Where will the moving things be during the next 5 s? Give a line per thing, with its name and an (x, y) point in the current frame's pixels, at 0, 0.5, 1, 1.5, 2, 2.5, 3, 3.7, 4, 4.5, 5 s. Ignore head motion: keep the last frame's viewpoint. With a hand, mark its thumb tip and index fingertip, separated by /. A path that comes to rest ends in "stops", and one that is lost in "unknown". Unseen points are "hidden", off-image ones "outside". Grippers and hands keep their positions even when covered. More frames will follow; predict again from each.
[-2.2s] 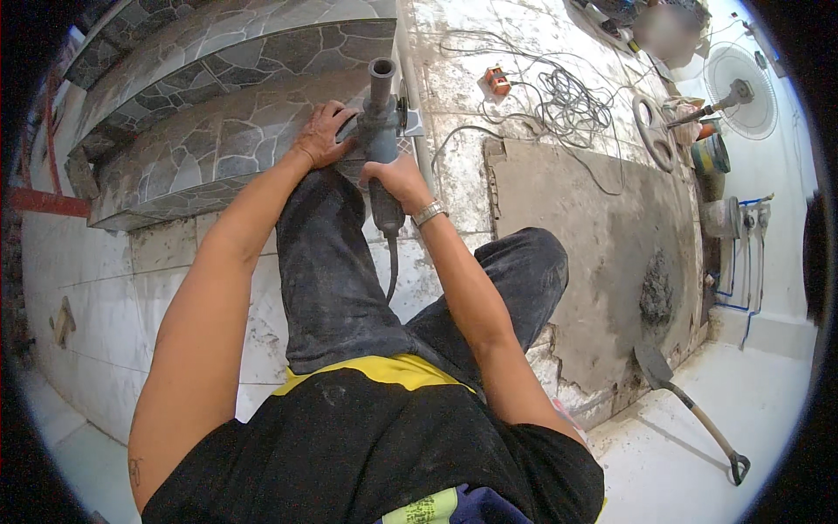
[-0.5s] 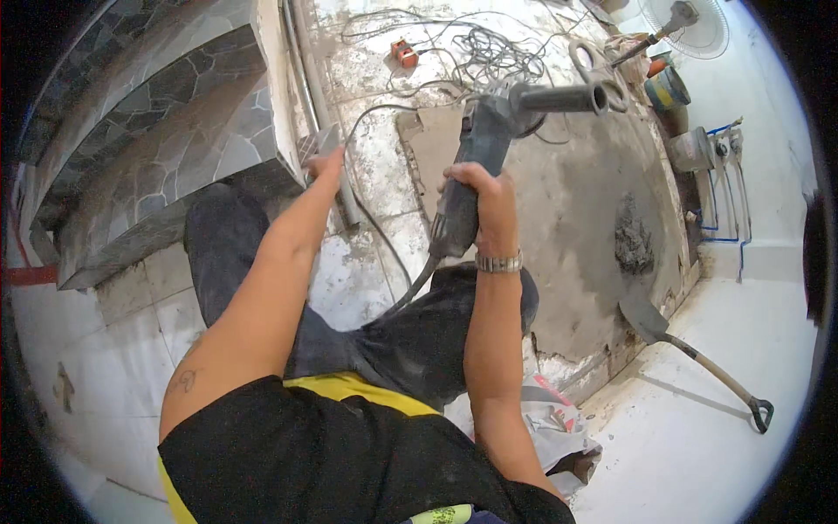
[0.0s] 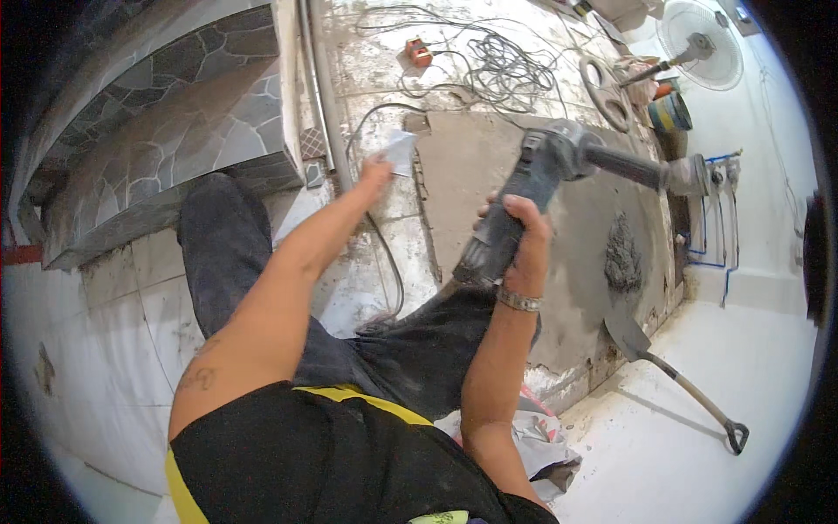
grey corded angle grinder: (530, 187) (576, 273) (527, 201) (506, 183) (497, 171) (448, 135) (420, 136) (432, 134) (420, 138) (423, 143) (400, 143)
plain grey tile offcut: (399, 152) (435, 170) stops
tile offcut with grid-patterned back: (312, 141) (378, 158) (427, 174) (455, 176) stops
small stone-patterned tile piece: (314, 173) (314, 173) (314, 173) (300, 155) (287, 139) (276, 123) (259, 130) (259, 130) (259, 130) (281, 127) (292, 133)
left hand: (391, 159)/(386, 148) (327, 144)/(327, 122) (433, 156)/(406, 152) (337, 183)/(329, 166) (340, 199)/(335, 196) (288, 125)/(279, 120) (419, 230)/(422, 221) (426, 228)/(408, 199) (352, 205)/(350, 185) (288, 132)/(290, 114) (295, 134)/(295, 126)
right hand: (509, 195)/(494, 196) (563, 285)/(552, 262) (506, 203)/(499, 206) (491, 187)/(481, 191) (479, 180)/(467, 181) (428, 161)/(423, 160) (407, 174)/(398, 140) (398, 154)/(407, 155) (395, 156)/(403, 156) (398, 158)/(406, 160) (380, 169)/(397, 157)

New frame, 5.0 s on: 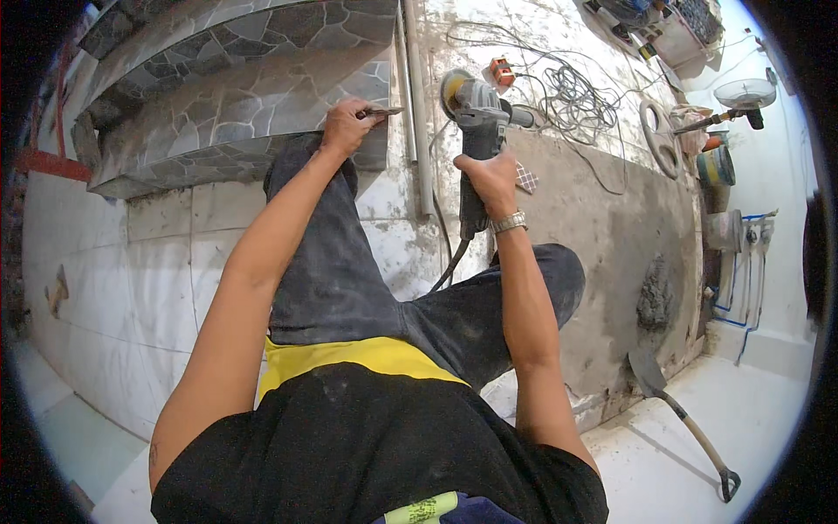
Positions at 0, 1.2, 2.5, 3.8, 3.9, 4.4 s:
grey corded angle grinder: (481, 139) (441, 148) (452, 144) (461, 143) (463, 145) (456, 146)
right hand: (460, 159)/(474, 151) (437, 176)/(461, 163) (443, 172)/(470, 159) (451, 171)/(478, 158) (453, 172)/(479, 159) (448, 176)/(472, 163)

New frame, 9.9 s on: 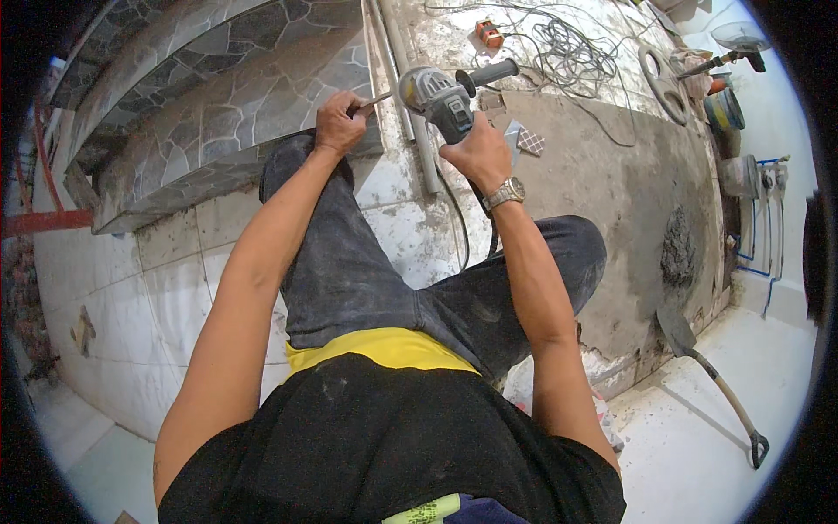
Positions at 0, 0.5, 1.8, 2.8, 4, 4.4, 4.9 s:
grey corded angle grinder: (449, 114) (480, 112) (430, 124) hidden (477, 111) (472, 110) (443, 115)
small stone-patterned tile piece: (373, 101) (365, 90) (361, 105) (364, 103) (348, 103) (339, 106) (365, 102)
left hand: (369, 105)/(363, 103) (355, 96)/(353, 94) (370, 102)/(364, 96) (367, 104)/(364, 101) (335, 107)/(327, 86) (351, 107)/(340, 96) (368, 106)/(363, 97)
right hand: (449, 146)/(474, 129) (470, 141)/(494, 127) (434, 156)/(456, 134) unknown

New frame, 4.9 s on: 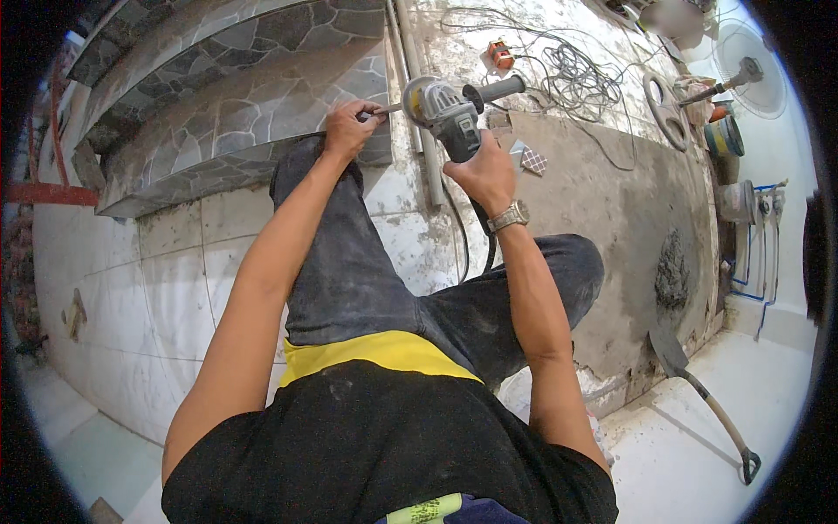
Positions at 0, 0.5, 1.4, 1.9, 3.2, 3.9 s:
grey corded angle grinder: (456, 130) (446, 136) (438, 140) (454, 134) (462, 131) (480, 130)
left hand: (383, 116)/(379, 106) (387, 115)/(381, 108) (383, 115)/(379, 106) (386, 116)/(381, 109) (383, 115)/(380, 109) (369, 102)/(361, 91)
right hand: (453, 162)/(478, 144) (448, 167)/(469, 148) (442, 169)/(464, 148) (455, 164)/(476, 148) (461, 160)/(483, 145) (471, 157)/(497, 143)

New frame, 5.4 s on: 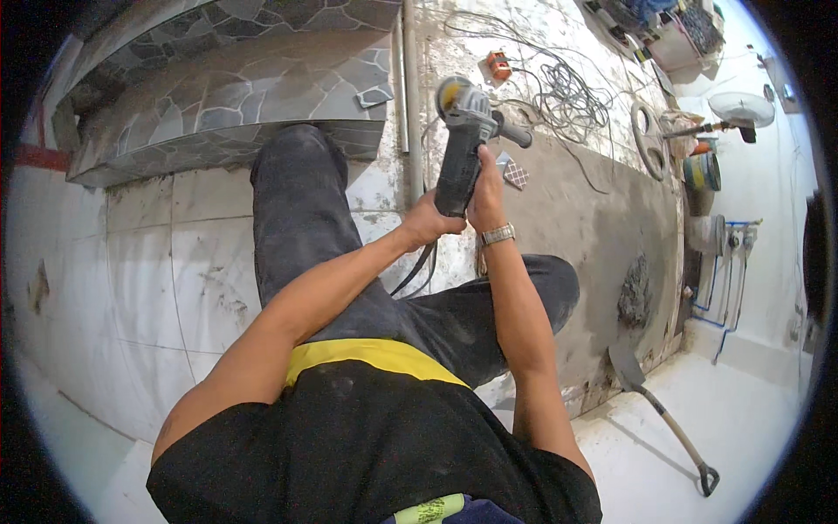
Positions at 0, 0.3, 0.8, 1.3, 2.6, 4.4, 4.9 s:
grey corded angle grinder: (462, 147) (467, 144) (488, 143) (470, 139) (437, 148) stops
left hand: (465, 221)/(464, 200) (464, 221)/(462, 193) (374, 113)/(370, 92) (372, 116)/(372, 104) (376, 112)/(376, 104) stops
right hand: (482, 143)/(461, 144) (457, 150)/(456, 148) (461, 152)/(470, 149) (447, 157)/(465, 148) (430, 177)/(452, 163) stops

